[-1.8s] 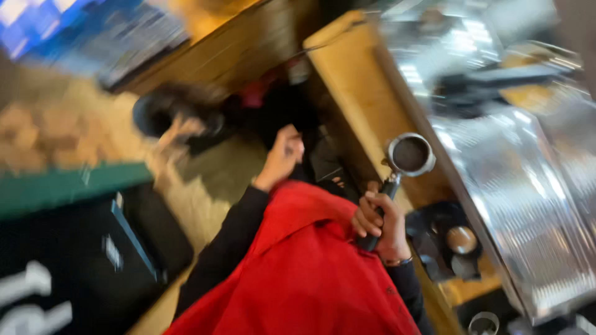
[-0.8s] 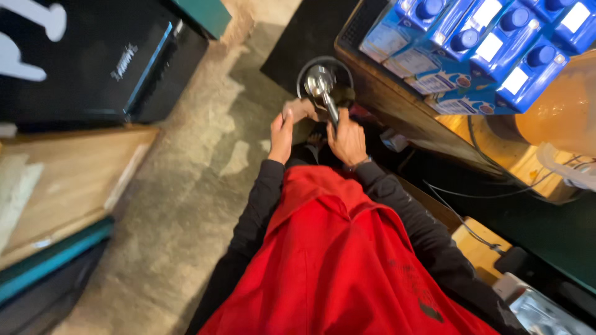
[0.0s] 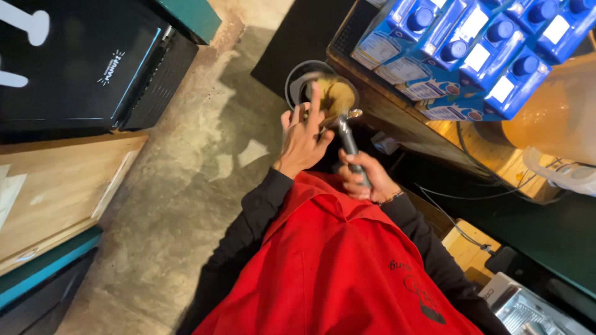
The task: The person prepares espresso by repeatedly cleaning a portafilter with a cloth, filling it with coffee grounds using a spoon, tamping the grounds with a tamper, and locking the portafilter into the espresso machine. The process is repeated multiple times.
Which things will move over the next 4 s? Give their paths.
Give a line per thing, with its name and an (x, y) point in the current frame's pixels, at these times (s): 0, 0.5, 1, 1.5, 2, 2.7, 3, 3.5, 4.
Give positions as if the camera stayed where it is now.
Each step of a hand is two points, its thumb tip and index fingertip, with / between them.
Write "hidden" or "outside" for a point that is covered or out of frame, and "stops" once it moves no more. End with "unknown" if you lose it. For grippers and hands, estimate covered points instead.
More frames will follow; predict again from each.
steel portafilter with black handle: (345, 132) (341, 120) (358, 133) (358, 166) (430, 174) (364, 331) outside outside outside
brown cleaning cloth: (333, 98) (310, 112) (283, 120) (350, 131) (318, 103) (322, 123) stops
left hand: (332, 125)/(313, 84) (261, 67)/(298, 55) (250, 111)/(269, 94) (333, 104)/(370, 103) (307, 96)/(308, 91) (363, 322)/(367, 330) outside outside outside
right hand: (349, 154)/(345, 159) (343, 164)/(346, 161) (353, 182)/(349, 181) (348, 196)/(345, 197) (404, 231)/(398, 225) (329, 326)/(336, 328) outside outside outside

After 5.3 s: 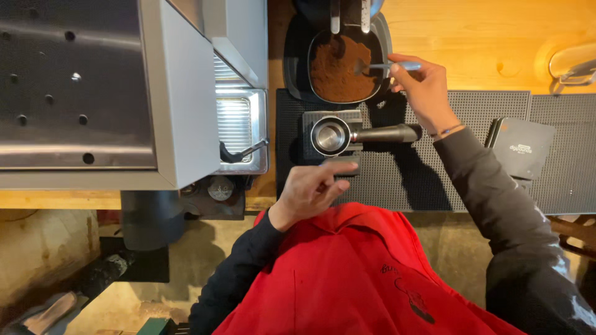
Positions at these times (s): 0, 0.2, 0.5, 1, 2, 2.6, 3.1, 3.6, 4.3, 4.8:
metal spoon: (384, 67) (370, 75) (385, 36) (381, 48) (358, 121) (399, 69) (385, 47) (381, 97) (398, 68) (392, 64)
left hand: (345, 182)/(352, 166) (313, 123)/(324, 109) (314, 69)/(304, 57) (306, 74)/(302, 55) (286, 123)/(291, 98) (288, 118)/(297, 96) (293, 112)/(302, 91) (296, 117)/(305, 97) (291, 125)/(300, 105) (295, 127)/(303, 107)
right hand: (392, 66)/(388, 56) (383, 81)/(378, 71) (414, 40)/(410, 40) (392, 39)/(385, 50) (379, 111)/(374, 109) (441, 56)/(433, 61) (417, 39)/(410, 45) (424, 88)/(414, 91) (439, 60)/(430, 60) (429, 54)/(420, 58)

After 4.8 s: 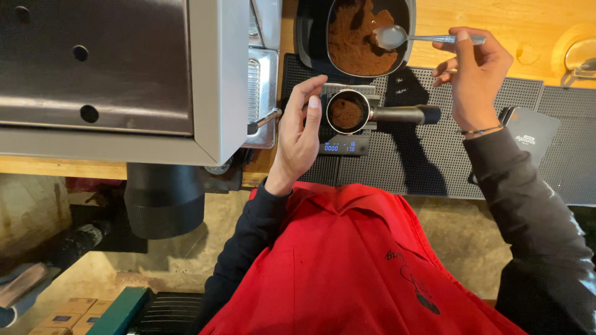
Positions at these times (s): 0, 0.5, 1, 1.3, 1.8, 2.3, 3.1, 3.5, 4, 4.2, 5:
steel portafilter with black handle: (375, 114) (375, 114) (375, 114) (375, 114) (375, 114) (375, 114) (375, 114) (375, 114) (369, 116) (369, 116) (211, 213)
metal dosing ring: (347, 112) (347, 112) (347, 112) (347, 112) (347, 112) (347, 112) (347, 112) (347, 112) (347, 112) (352, 111) (206, 199)
metal spoon: (426, 38) (410, 92) (422, 42) (424, 45) (411, 87) (429, 37) (408, 97) (428, 56) (402, 45) (402, 45) hidden
left hand: (313, 101)/(322, 79) (311, 103)/(320, 83) (314, 106)/(325, 89) (315, 106)/(328, 89) (314, 107)/(327, 90) (312, 109)/(325, 93) (314, 108)/(327, 93) (311, 112)/(324, 97) (299, 151)/(309, 135) (274, 186)/(288, 200) (197, 222)/(202, 215)
right hand: (462, 32)/(450, 35) (458, 93)/(447, 92) (453, 33)/(444, 36) (463, 33)/(453, 40) (471, 79)/(459, 79) (464, 33)/(455, 31) (459, 85)/(448, 84) (465, 47)/(453, 51) (387, 137)/(395, 108) (386, 128)/(399, 123) (225, 219)/(226, 222)

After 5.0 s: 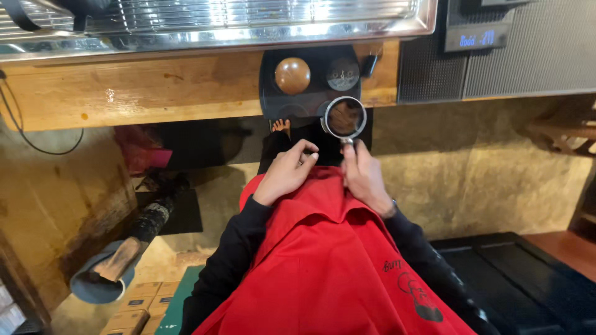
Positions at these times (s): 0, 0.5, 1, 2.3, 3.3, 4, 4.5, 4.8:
steel portafilter with black handle: (346, 135) (332, 136) (332, 146) (335, 145) (333, 138) (337, 141) (333, 145) (338, 148)
metal dosing ring: (345, 117) (335, 118) (333, 128) (405, 87) stops
round black coffee distributor: (343, 74) (343, 74) (343, 74) (332, 125) (330, 121) (334, 96) (336, 77) (336, 77)
tamper with round wooden handle: (292, 75) (292, 75) (292, 75) (292, 75) (292, 75) (291, 85) (330, 123) (334, 121)
left hand: (314, 158)/(315, 152) (346, 175)/(348, 167) (348, 168)/(348, 167) (350, 171)/(351, 171) (349, 170)/(349, 171) (351, 169)/(352, 168) (351, 172)/(349, 172) (352, 175)/(350, 178)
right hand: (348, 148)/(343, 155) (330, 144)/(335, 142) (325, 147)/(342, 107) (350, 134)/(326, 135) (332, 141)/(335, 105) (285, 94)/(289, 88) (339, 147)/(333, 146) (327, 133)/(334, 131)

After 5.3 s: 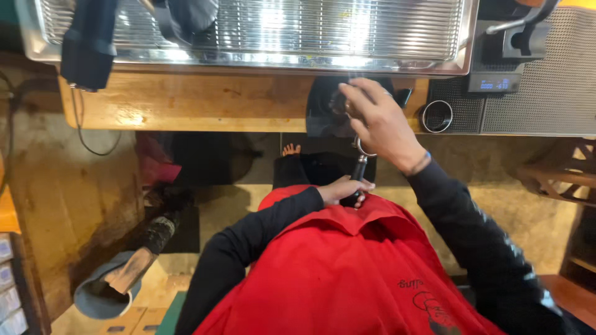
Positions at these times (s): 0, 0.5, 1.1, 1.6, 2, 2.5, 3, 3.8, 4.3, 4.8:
steel portafilter with black handle: (361, 163) (358, 155) (342, 108) outside outside (339, 16) (337, 26) stops
steel pitcher with espresso: (189, 17) (189, 17) (189, 17) (189, 17) (189, 17) (189, 17) outside (284, 8) (343, 4) outside
left hand: (372, 188)/(372, 188) (357, 194)/(354, 181) (365, 186)/(383, 157) (276, 4)/outside (315, 59)/(324, 7) (331, 65)/(333, 7) (180, 61)/(160, 39) (294, 63)/(286, 19) (359, 68)/(336, 16) (205, 88)/(176, 68)
right hand: (352, 117)/(342, 89) (338, 169)/(342, 171) (326, 163)/(323, 150) outside outside outside (182, 43)/(174, 19) (296, 48)/(294, 46) (360, 38)/(348, 48) (268, 105)/(270, 104)

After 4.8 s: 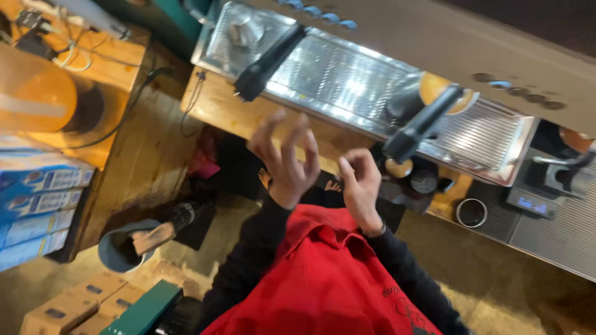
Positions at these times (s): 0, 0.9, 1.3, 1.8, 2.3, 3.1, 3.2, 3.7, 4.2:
steel portafilter with black handle: (270, 61) (213, 119) (111, 245) (125, 250) (124, 250) (95, 265) (83, 264) (98, 267) (67, 224)
brown cleaning cloth: (153, 238) (153, 238) (153, 238) (155, 246) (109, 298) (62, 316) outside outside (123, 261)
left hand: (312, 132)/(302, 115) (176, 170)/(192, 158) (208, 215)/(205, 225) (185, 231)/(185, 230) (138, 282)/(140, 275) (87, 328)/(80, 298) (106, 326)/(86, 306) (47, 303)/(29, 292) (137, 250)/(134, 251)
right hand: (342, 157)/(343, 157) (200, 150)/(212, 166) (134, 246)/(137, 242) (149, 240)/(144, 233) (140, 252)/(143, 248) (126, 268)/(122, 267) (118, 263)/(112, 263) (122, 269)/(118, 270) (104, 233)/(98, 233)

